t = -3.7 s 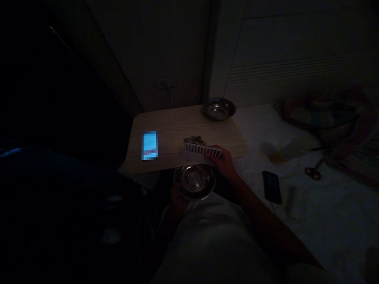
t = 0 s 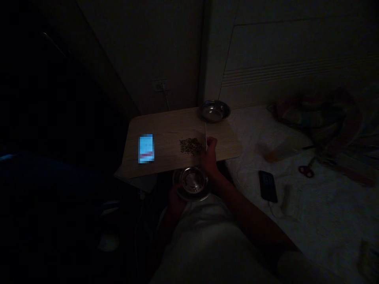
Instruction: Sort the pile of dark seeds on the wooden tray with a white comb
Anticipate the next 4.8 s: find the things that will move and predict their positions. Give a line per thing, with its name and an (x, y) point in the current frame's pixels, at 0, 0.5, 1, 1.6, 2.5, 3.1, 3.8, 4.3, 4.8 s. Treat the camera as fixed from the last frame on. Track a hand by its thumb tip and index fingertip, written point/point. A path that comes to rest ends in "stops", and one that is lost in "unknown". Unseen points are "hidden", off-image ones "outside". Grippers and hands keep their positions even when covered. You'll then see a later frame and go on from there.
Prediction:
white slotted comb: (206, 138) (196, 136) (223, 139) (224, 142) (231, 151) (227, 151) (224, 151) (222, 153) (223, 158)
steel bowl: (193, 183) (193, 183) (195, 181) (203, 178) stops
left hand: (181, 181)/(183, 183) (188, 192)/(182, 186) (182, 184)/(181, 184) (195, 183)/(191, 178) (195, 180)/(193, 175) stops
right hand: (202, 151)/(205, 140) (193, 150)/(196, 139) (227, 143)/(231, 139) (228, 144)/(229, 139) (236, 153)/(237, 148) (232, 153)/(233, 149) (228, 152)/(229, 150) (226, 155)/(225, 153) (228, 159)/(229, 158)

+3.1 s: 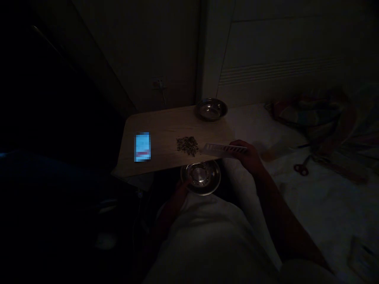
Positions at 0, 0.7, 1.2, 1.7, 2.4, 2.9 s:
white slotted comb: (224, 150) (221, 150) (218, 152) (220, 157) (208, 149) (202, 140)
right hand: (229, 152)/(230, 148) (225, 151)/(225, 148) (222, 154)/(222, 152) (224, 158)/(225, 156) (213, 149)/(216, 145) (206, 139)/(210, 136)

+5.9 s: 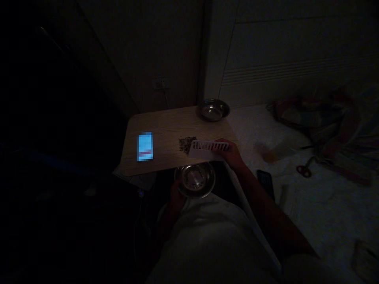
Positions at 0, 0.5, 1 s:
white slotted comb: (209, 149) (208, 139) (209, 142)
right hand: (213, 150)/(215, 146) (212, 140)/(214, 137) (213, 143)/(215, 139)

